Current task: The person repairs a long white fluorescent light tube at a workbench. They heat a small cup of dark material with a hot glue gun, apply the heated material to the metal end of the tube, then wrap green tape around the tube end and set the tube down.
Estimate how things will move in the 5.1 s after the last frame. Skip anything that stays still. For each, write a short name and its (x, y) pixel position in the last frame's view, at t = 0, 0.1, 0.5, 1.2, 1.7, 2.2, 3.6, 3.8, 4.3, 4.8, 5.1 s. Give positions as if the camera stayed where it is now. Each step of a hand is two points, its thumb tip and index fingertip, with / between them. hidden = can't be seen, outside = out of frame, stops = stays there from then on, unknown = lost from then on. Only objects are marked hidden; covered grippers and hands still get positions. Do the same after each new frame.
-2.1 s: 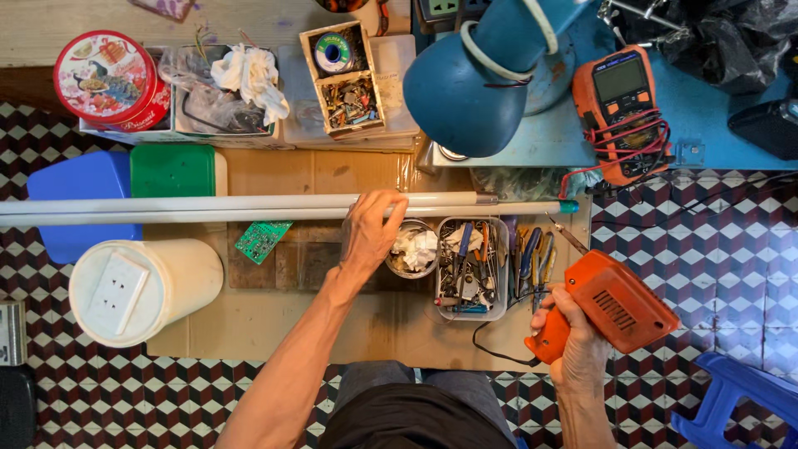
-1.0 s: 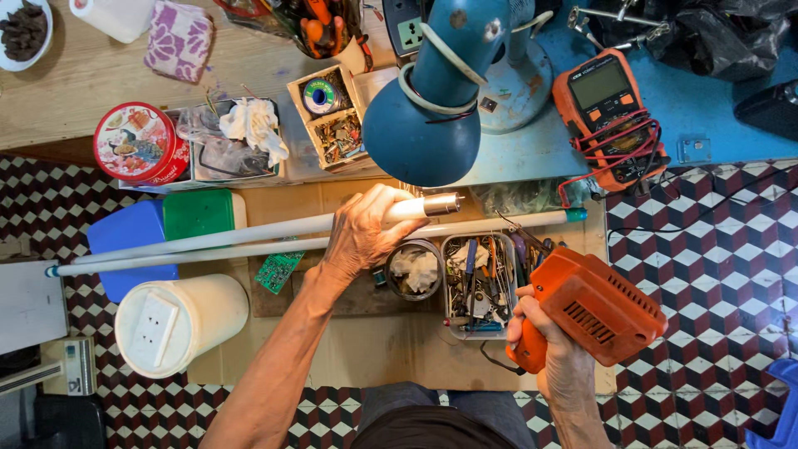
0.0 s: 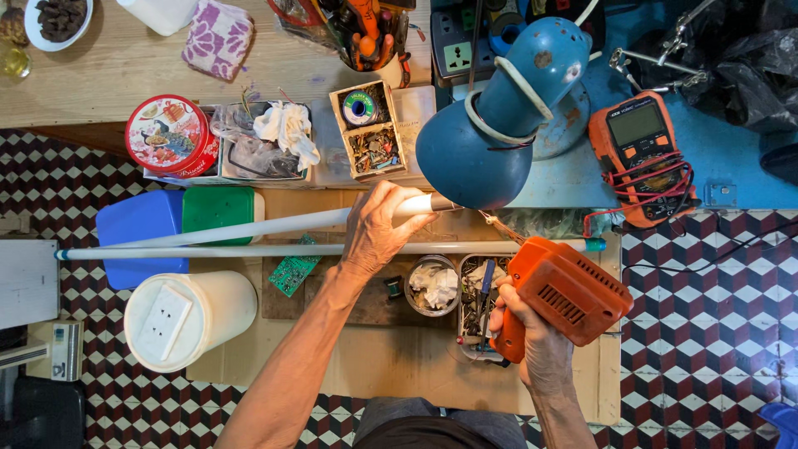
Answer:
orange soldering gun: (561, 293) (559, 289) (550, 279) (549, 278) (550, 281) (544, 277) stops
right hand: (507, 292)/(508, 281) (505, 289)/(505, 277) (498, 281)/(500, 272) (495, 281)/(498, 271) (498, 284)/(497, 271) (494, 280)/(494, 270) (488, 277)/(490, 270) (489, 278)/(489, 270) stops

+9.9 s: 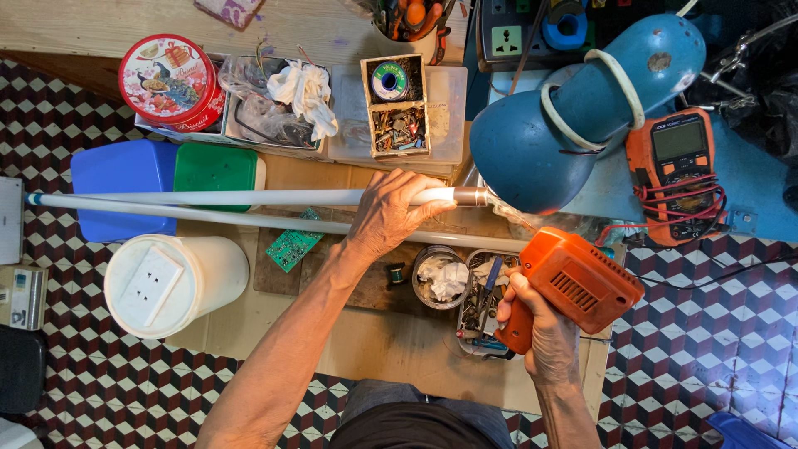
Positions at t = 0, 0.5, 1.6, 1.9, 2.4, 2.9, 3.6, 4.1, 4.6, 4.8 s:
orange soldering gun: (570, 283) (580, 288) (572, 290) (570, 290) (577, 298) (539, 342) (514, 323) stops
white light tube with metal end caps: (274, 197) (276, 198) (270, 203) (270, 203) (269, 205) (254, 216) (256, 220) (262, 223) (263, 219) (262, 217)
left hand: (449, 212)/(440, 190) (450, 214)/(442, 190) (445, 215)/(430, 190) (446, 216)/(430, 189) (446, 218)/(432, 193) (475, 247)/(465, 226) (487, 248)/(490, 228) (500, 253)/(502, 229) (501, 244)/(501, 226) (495, 239)/(500, 221)
right hand: (518, 283)/(516, 272) (527, 285)/(524, 272) (522, 289)/(519, 276) (518, 289)/(516, 277) (525, 299)/(525, 286) (537, 360)/(575, 347) (509, 344)/(545, 337) (510, 348)/(545, 341) (531, 364)/(566, 355) (560, 383)/(593, 378)

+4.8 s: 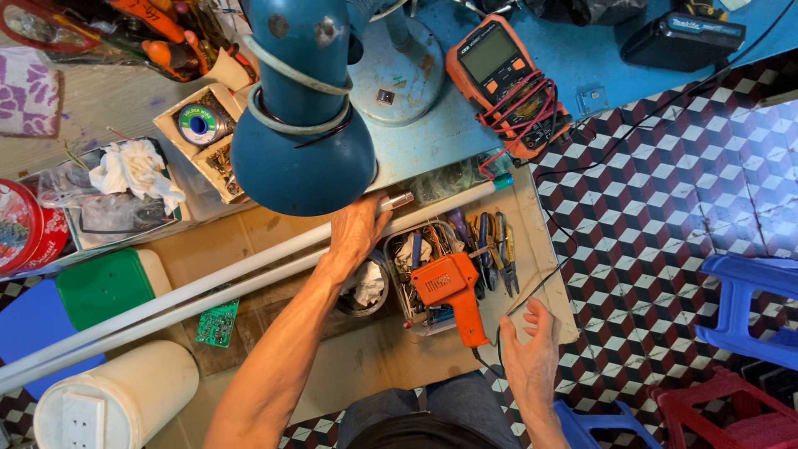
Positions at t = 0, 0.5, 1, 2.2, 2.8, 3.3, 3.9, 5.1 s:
white light tube with metal end caps: (185, 292) (181, 297) (163, 296) (163, 296) (163, 296) (163, 296) (217, 260) (180, 225)
white light tube with teal end caps: (237, 288) (237, 288) (237, 288) (207, 298) (212, 289) (222, 287) (237, 265) (215, 265)
left hand: (387, 214)/(385, 194) (388, 225)/(380, 202) (309, 278)/(307, 264) (267, 260)/(278, 256) (255, 254)/(266, 251) (250, 259)/(257, 253) (235, 262)/(249, 248) (244, 249)/(251, 250)
right hand: (501, 319)/(530, 299) (555, 306)/(565, 296) (553, 273)/(555, 261) (442, 408)/(444, 389) (480, 380)/(480, 365) (443, 369)/(448, 353) (178, 292)/(178, 262) (229, 226)/(237, 204)

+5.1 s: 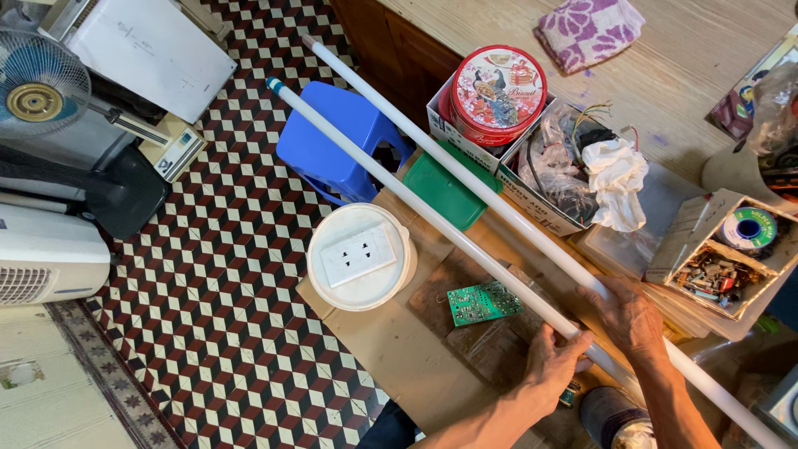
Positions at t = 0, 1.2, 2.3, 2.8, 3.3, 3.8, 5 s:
white light tube with metal end caps: (517, 221) (508, 225) (513, 278) stops
white light tube with teal end caps: (505, 277) (469, 265) outside outside outside outside outside
left hand: (590, 335)/(571, 326) (569, 345)/(558, 329) outside outside outside outside outside
right hand: (582, 292)/(598, 280) (628, 340)/(627, 340) outside outside unknown

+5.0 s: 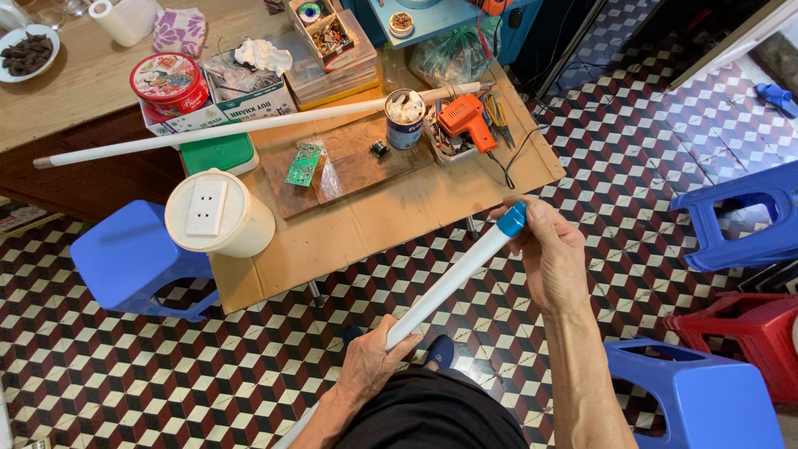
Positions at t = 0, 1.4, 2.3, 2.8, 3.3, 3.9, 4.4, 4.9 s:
white light tube with teal end caps: (397, 333) (146, 335) (261, 159) (241, 98) (253, 94) (265, 132) (231, 127) (250, 116)
left hand: (415, 338)/(402, 337) outside (240, 137)/(264, 145) (217, 79)/(228, 88) (235, 78)/(242, 91) (225, 124)/(230, 132) (271, 133)/(271, 140) (276, 132)/(275, 139)
right hand: (537, 203)/(510, 202) (499, 258)/(479, 272) unknown

